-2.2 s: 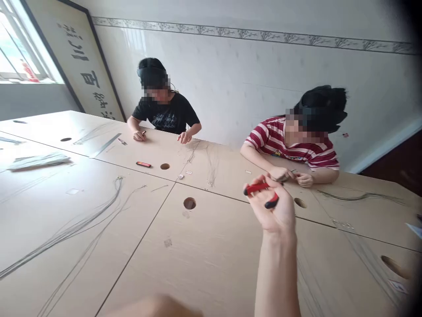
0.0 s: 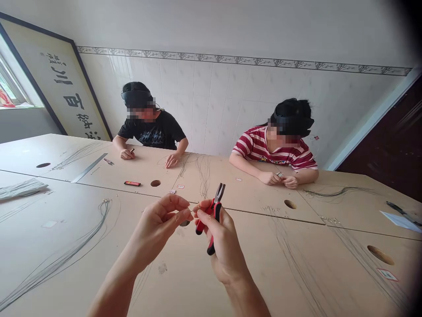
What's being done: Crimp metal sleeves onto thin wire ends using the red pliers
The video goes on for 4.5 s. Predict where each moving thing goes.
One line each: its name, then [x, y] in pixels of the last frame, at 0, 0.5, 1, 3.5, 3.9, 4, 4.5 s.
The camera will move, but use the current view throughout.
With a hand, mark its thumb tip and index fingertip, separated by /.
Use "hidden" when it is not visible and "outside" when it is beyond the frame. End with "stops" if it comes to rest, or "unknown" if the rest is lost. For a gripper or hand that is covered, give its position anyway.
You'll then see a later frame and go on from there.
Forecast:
red and black pliers: [214, 214] [214, 213] [213, 212] [313, 213] [301, 211] [300, 210] [285, 203]
single thin wire: [146, 271] [146, 273] [148, 275] [172, 305] stops
left hand: [192, 208]/[188, 211] [193, 209]/[190, 214] [196, 211]/[185, 229] unknown
right hand: [199, 208]/[200, 209] [198, 209]/[199, 208] [198, 210]/[198, 209] [292, 203]/[302, 202] [281, 201]/[291, 199] [278, 201]/[288, 198] [265, 196]/[274, 197]

